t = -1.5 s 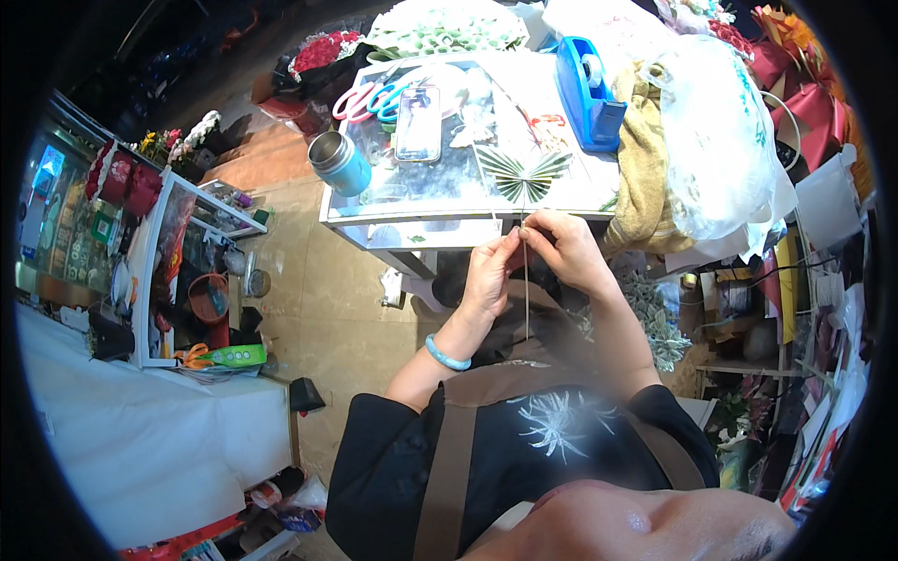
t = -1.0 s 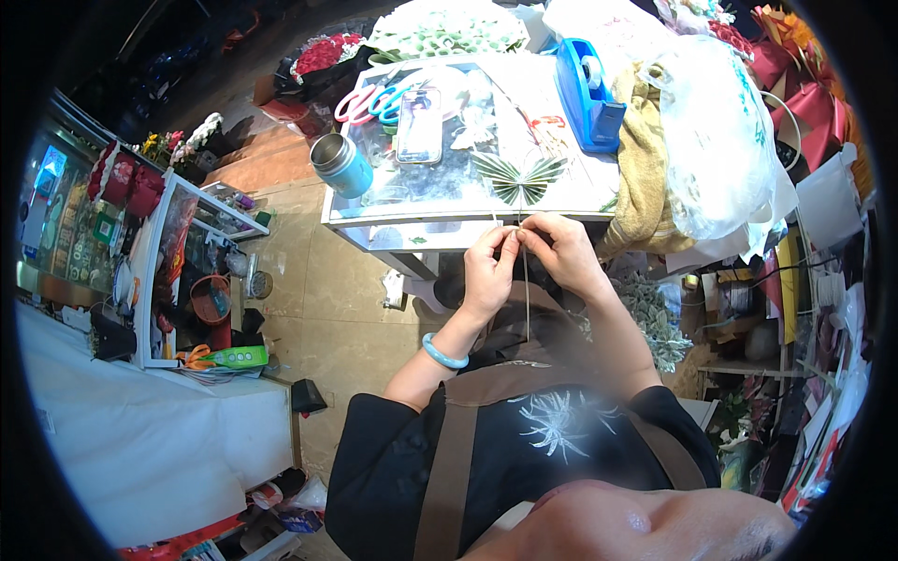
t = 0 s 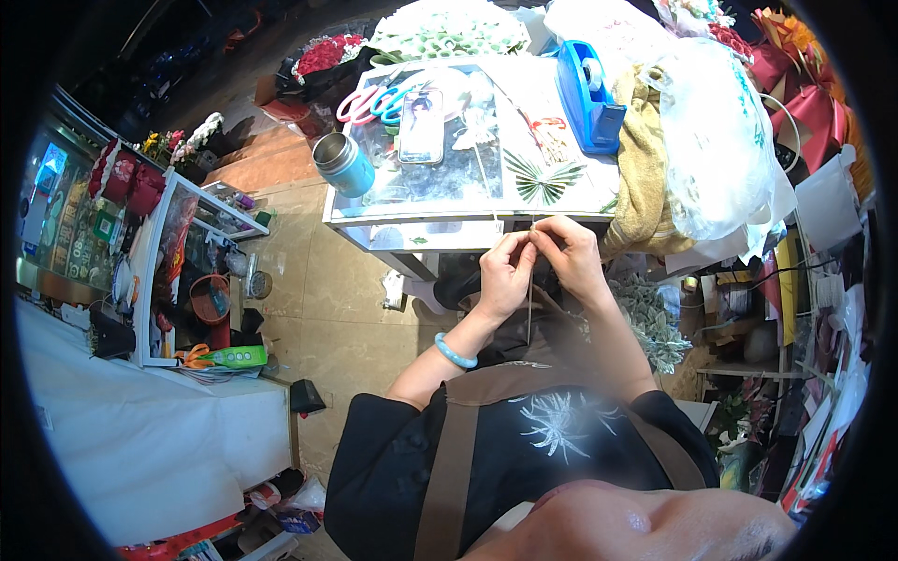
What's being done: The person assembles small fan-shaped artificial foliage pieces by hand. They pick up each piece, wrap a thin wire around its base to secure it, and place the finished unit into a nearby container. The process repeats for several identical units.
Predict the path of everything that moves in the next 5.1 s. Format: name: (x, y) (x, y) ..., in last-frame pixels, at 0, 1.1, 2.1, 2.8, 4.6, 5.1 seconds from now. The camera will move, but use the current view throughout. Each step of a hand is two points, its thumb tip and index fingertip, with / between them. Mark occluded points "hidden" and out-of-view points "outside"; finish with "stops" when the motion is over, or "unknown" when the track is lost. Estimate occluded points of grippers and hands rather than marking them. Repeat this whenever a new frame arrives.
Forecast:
green pleated paper butterfly on a thin stick: (543, 182) (555, 197) (563, 174) (570, 186) (571, 169) (566, 163)
left hand: (533, 243)/(534, 236) (537, 246)/(546, 254) (535, 247)/(537, 249) (532, 247)/(538, 259) (542, 245)/(544, 250) (540, 249)/(543, 254)

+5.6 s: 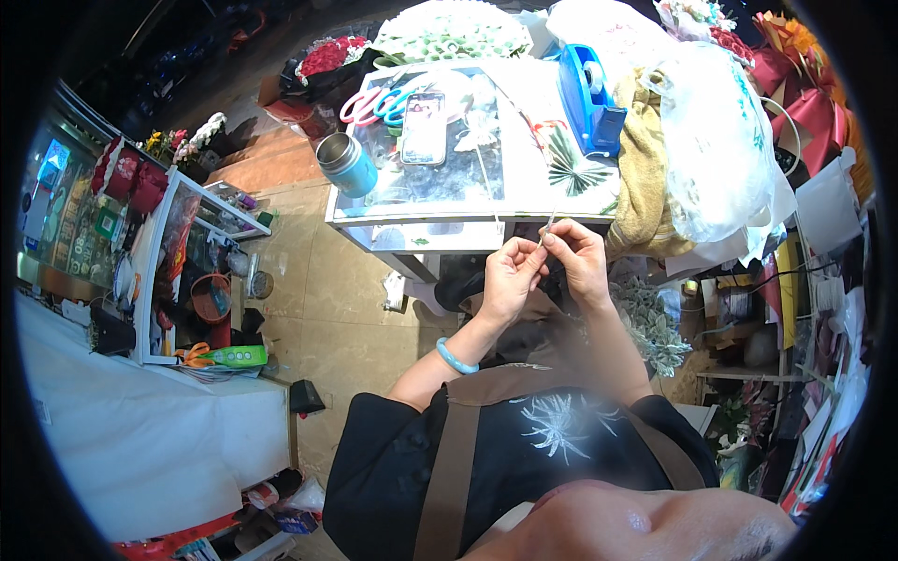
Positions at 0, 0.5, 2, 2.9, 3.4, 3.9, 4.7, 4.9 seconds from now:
green pleated paper butterfly on a thin stick: (574, 171) (589, 182) (570, 169) (579, 177) (586, 182) (565, 169) (582, 189) (576, 199)
left hand: (543, 248)/(541, 253) (546, 258)/(550, 267) (543, 256)/(551, 268) (543, 257)/(553, 270) (541, 256)/(550, 267) (538, 250)/(553, 264) (545, 252)/(554, 260) (540, 247)/(548, 257)

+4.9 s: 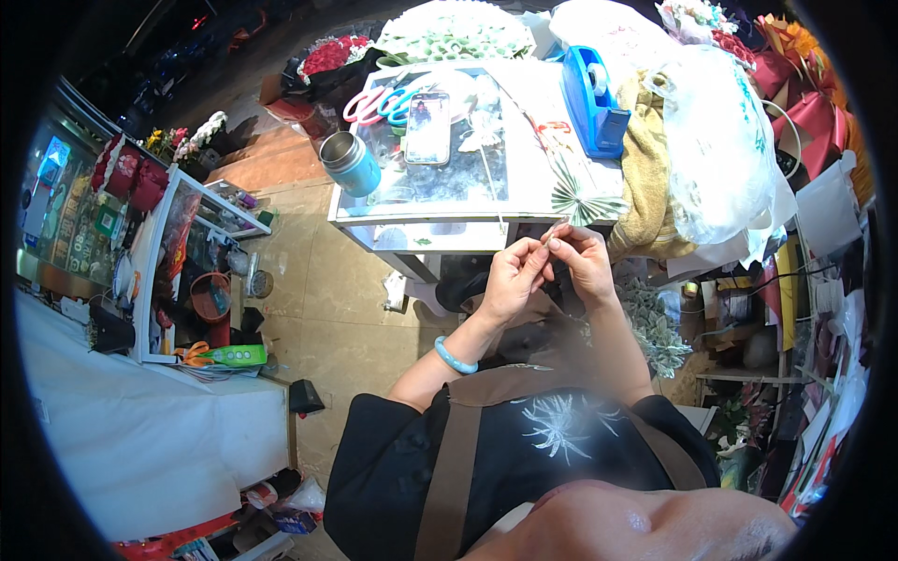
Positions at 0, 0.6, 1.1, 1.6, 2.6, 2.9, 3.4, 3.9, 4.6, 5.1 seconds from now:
green pleated paper butterfly on a thin stick: (579, 201) (573, 210) (578, 216) (586, 225) (573, 218) (564, 220) (540, 216) (530, 201) stops
left hand: (543, 248)/(551, 258) (552, 256)/(559, 259) (552, 259)/(562, 255) (553, 261)/(564, 258) (551, 255)/(560, 249) (549, 250)/(552, 249) (538, 237)/(535, 225) (524, 215)/(525, 215) stops
right hand: (554, 243)/(551, 237) (564, 240)/(552, 247) (569, 246)/(562, 240) (575, 241)/(572, 237) (577, 224)/(574, 213) (570, 223)/(563, 218) (551, 218)/(545, 211) (556, 202)/(550, 185) (555, 207)/(547, 192) (570, 194)/(558, 178)

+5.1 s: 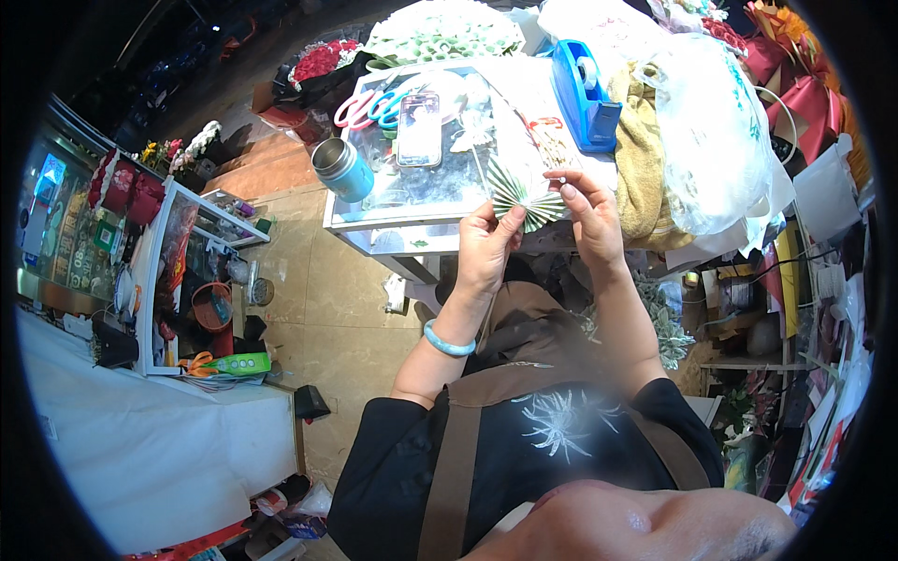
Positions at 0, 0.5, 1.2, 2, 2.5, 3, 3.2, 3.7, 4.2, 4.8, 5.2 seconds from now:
green pleated paper butterfly on a thin stick: (525, 205) (537, 213) (553, 228) (561, 234) (568, 237) (529, 207) stops
left hand: (521, 208)/(520, 211) (532, 215)/(535, 210) (549, 231)/(553, 228) (556, 237)/(562, 233) (561, 238)/(567, 237) (521, 209)/(524, 210) (518, 209)/(521, 210) (531, 215)/(532, 214) stops
right hand: (563, 190)/(550, 175) (570, 190)/(560, 192) (578, 198)/(567, 192) (571, 208)/(565, 191) (577, 209)/(572, 194) (567, 196)/(557, 194) (577, 190)/(561, 179) (564, 190)/(550, 189) (565, 197)/(552, 196) (563, 196)/(545, 197) (560, 194)/(542, 200)

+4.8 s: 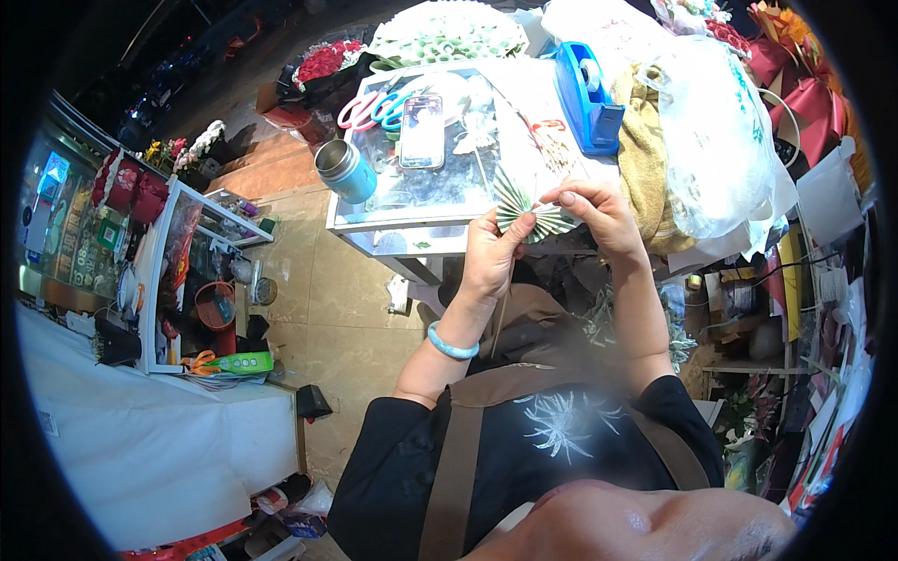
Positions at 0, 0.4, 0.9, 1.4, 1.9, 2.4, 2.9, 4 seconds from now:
green pleated paper butterfly on a thin stick: (532, 213) (529, 213) (484, 187) (489, 173) (491, 172) (499, 173) (486, 150) (509, 153)
left hand: (530, 214)/(532, 211) (529, 213)/(529, 214) (488, 195)/(491, 199) (482, 205)/(497, 202) (498, 222)/(505, 217) (497, 225)/(507, 220) (508, 229)/(513, 225) (514, 225)/(521, 213)
right hand: (565, 199)/(547, 200) (562, 197)/(544, 203) (537, 224)/(524, 213) (503, 249)/(498, 258) (505, 249)/(503, 262) (502, 255)/(498, 268) (510, 249)/(504, 257) (513, 256)/(505, 262)

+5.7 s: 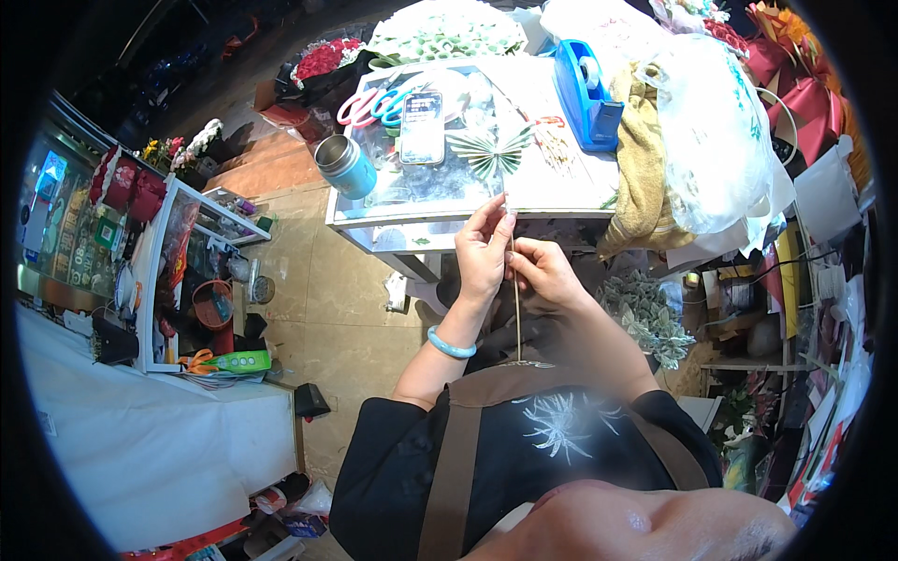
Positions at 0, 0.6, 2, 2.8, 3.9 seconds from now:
green pleated paper butterfly on a thin stick: (495, 154) (498, 157) (498, 153) (501, 150) (469, 145)
left hand: (511, 217)/(505, 195) (507, 219)/(501, 198) (514, 222)/(514, 207) (506, 220)/(515, 214) (498, 216)/(505, 209)
right hand: (508, 257)/(505, 266) (507, 257)/(507, 269) (511, 255)/(505, 265) (511, 253)/(509, 266) (554, 214)/(549, 208)

